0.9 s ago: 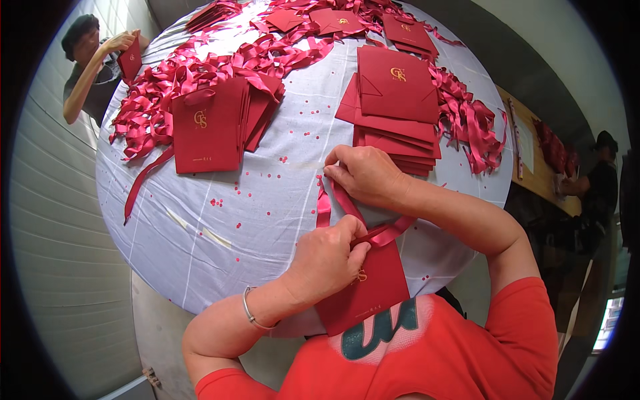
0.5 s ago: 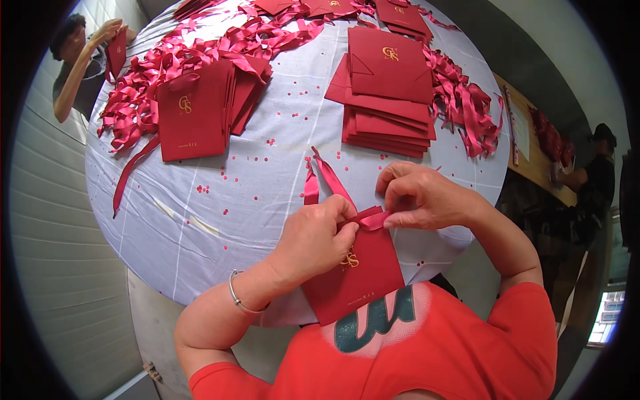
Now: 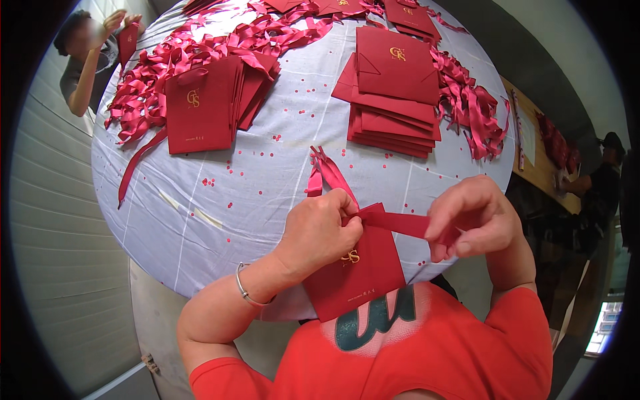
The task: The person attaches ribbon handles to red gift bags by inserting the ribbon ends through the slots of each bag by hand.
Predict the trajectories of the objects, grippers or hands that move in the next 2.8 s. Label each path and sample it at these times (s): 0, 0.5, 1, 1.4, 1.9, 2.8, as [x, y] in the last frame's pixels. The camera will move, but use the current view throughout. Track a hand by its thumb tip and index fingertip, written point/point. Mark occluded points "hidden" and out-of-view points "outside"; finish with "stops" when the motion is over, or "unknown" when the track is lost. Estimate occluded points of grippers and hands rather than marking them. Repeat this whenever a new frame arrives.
pink satin ribbon handle: [402, 224] [396, 206] hidden hidden hidden hidden
left hand: [353, 219]/[345, 212] [350, 211]/[355, 202] [328, 227]/[334, 214] [318, 230]/[330, 225] [317, 228]/[326, 231] [322, 230]/[323, 234]
right hand: [455, 258]/[424, 229] [415, 207]/[422, 198] [370, 220]/[376, 213] [370, 216]/[376, 211] [358, 229]/[350, 216] [345, 239]/[349, 238]

